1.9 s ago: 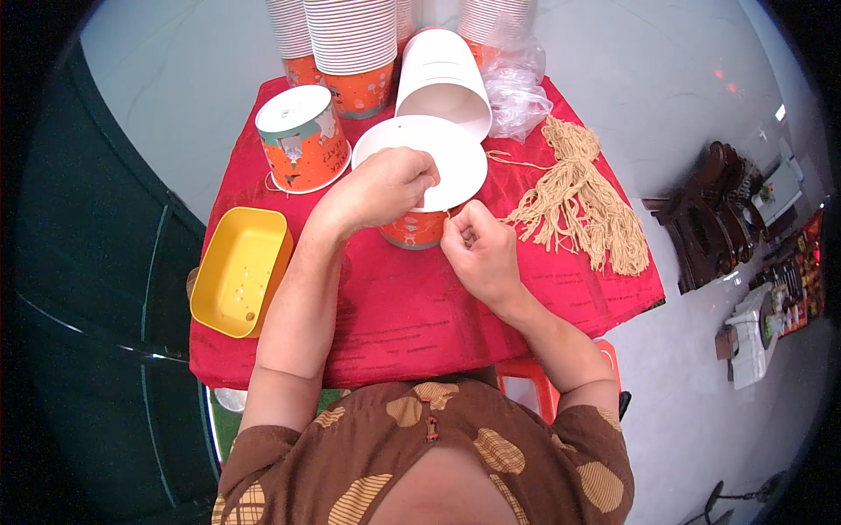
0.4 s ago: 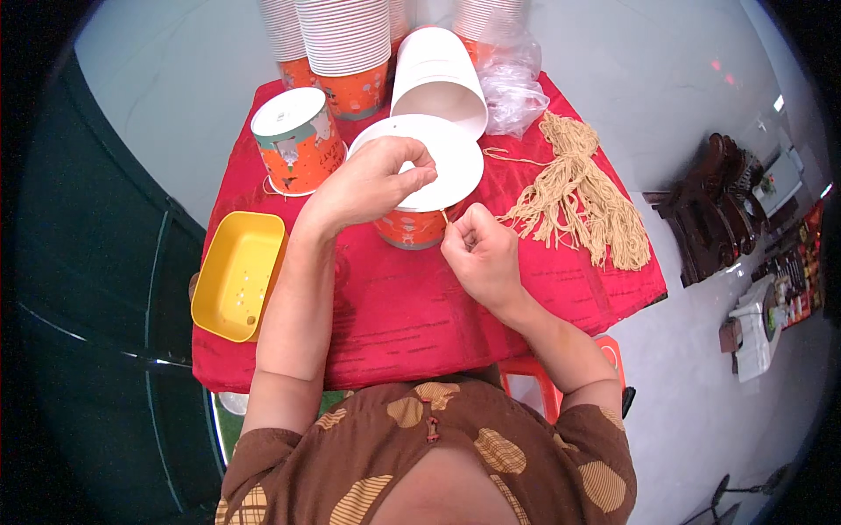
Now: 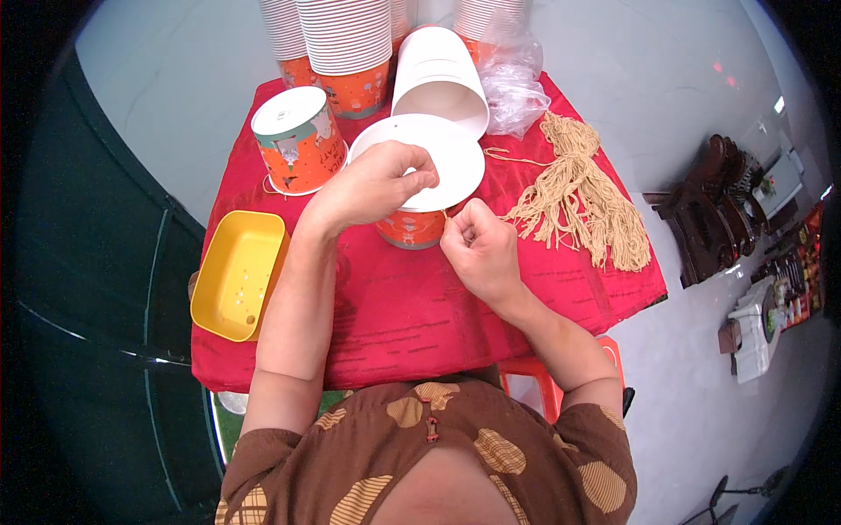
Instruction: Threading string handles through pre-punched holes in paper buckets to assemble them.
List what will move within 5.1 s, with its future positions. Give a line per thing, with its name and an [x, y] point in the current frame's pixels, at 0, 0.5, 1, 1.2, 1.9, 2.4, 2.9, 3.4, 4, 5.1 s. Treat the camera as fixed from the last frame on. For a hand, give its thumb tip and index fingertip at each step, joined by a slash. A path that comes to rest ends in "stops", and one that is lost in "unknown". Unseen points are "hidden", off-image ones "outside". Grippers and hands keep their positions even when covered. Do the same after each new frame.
orange printed paper bucket: [417, 176] [415, 175] [420, 181] [422, 183] [384, 146] [389, 162] [395, 164] stops
tan string piece: [445, 215] [443, 213] [451, 222] [453, 224] [472, 236] [441, 193] [445, 200] [441, 206] [420, 299] [420, 300]
left hand: [430, 177]/[431, 179] [432, 203]/[443, 196] [441, 218]/[449, 218] [446, 218]/[446, 218] [418, 185]/[409, 191] [424, 207]/[419, 210] [438, 198]/[435, 207] [438, 208]/[437, 207] [435, 206]/[436, 206] [436, 198]/[432, 202]
right hand: [448, 228]/[462, 234] [446, 218]/[455, 225] [451, 230]/[459, 235] [453, 230]/[460, 238] [432, 182]/[442, 197] [444, 187]/[455, 195] [449, 188]/[457, 194] [447, 205]/[448, 210] [428, 239]/[431, 233] [449, 195]/[447, 191]

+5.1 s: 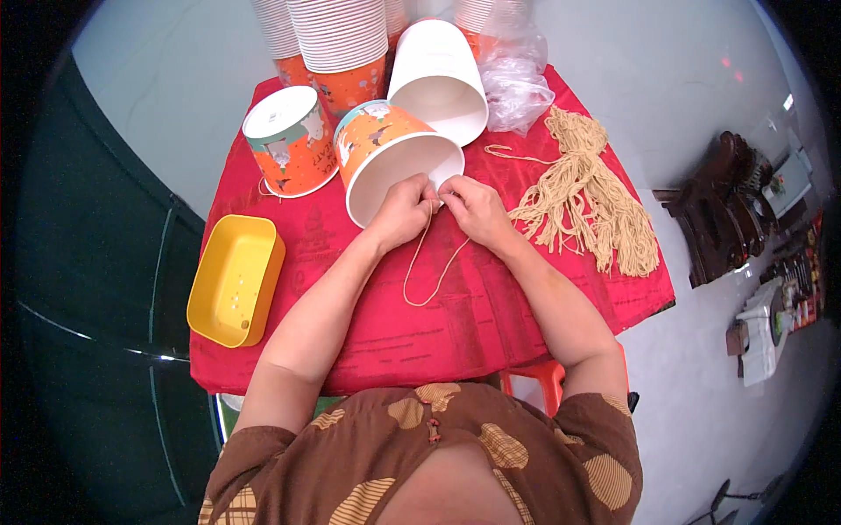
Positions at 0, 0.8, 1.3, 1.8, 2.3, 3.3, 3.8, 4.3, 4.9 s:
left hand: [434, 199]/[430, 203] [433, 199]/[429, 199] [434, 207]/[434, 205] [433, 203]/[431, 192] [427, 197]/[433, 189] [419, 198]/[412, 207] [433, 188]/[428, 201] [426, 191]/[429, 203] [440, 205]/[435, 204]

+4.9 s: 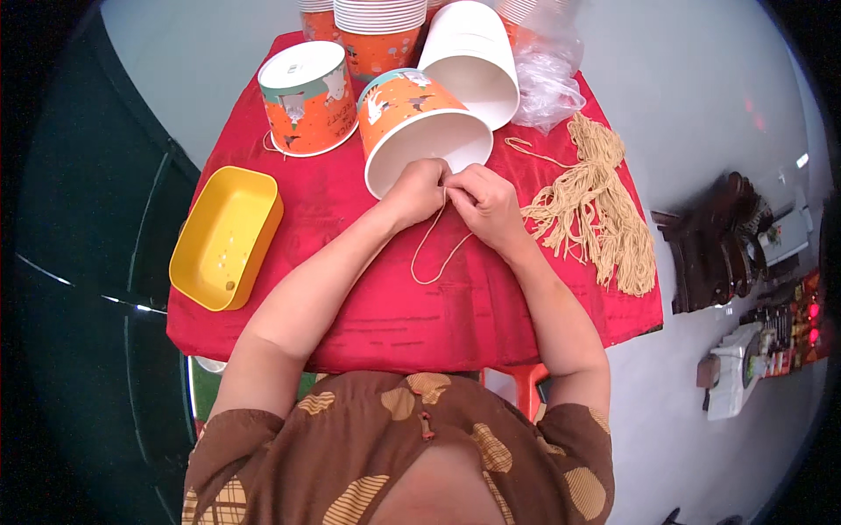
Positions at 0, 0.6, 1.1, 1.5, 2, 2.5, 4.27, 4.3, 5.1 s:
left hand: [451, 189]/[446, 187] [447, 181]/[447, 184] [454, 188]/[449, 187] [447, 182]/[446, 183] [443, 187]/[444, 186] [440, 181]/[443, 174] [433, 174]/[433, 181] [438, 177]/[438, 186] [443, 188]/[441, 190]
right hand: [454, 188]/[455, 186] [467, 176]/[464, 167] [464, 180]/[466, 178] [458, 187]/[460, 188] [459, 179]/[456, 176] [459, 183]/[455, 169] [458, 198]/[459, 198] [458, 199]/[459, 198] [457, 192]/[458, 193]

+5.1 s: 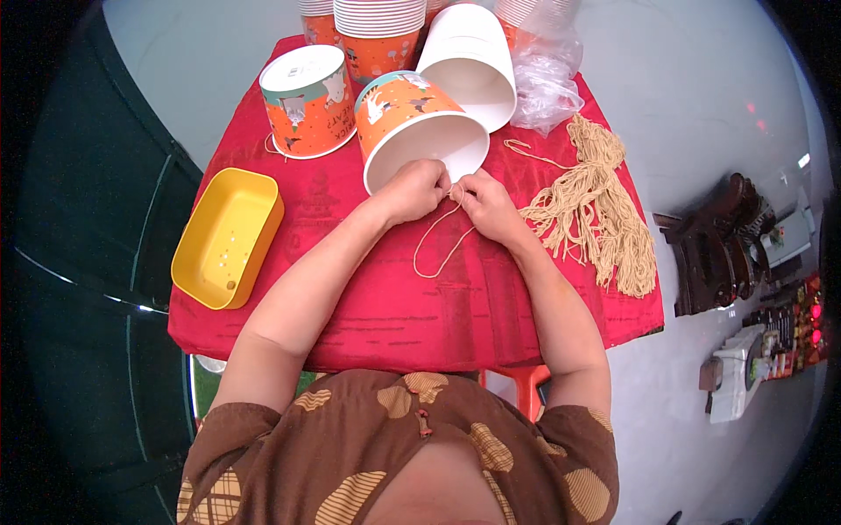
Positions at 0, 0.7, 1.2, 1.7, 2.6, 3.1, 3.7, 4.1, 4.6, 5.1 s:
right hand: [456, 194]/[457, 195] [477, 169]/[481, 184] [460, 188]/[459, 183] [448, 190]/[454, 184] [453, 185]/[457, 185] [451, 185]/[456, 183] [447, 189]/[449, 187] stops

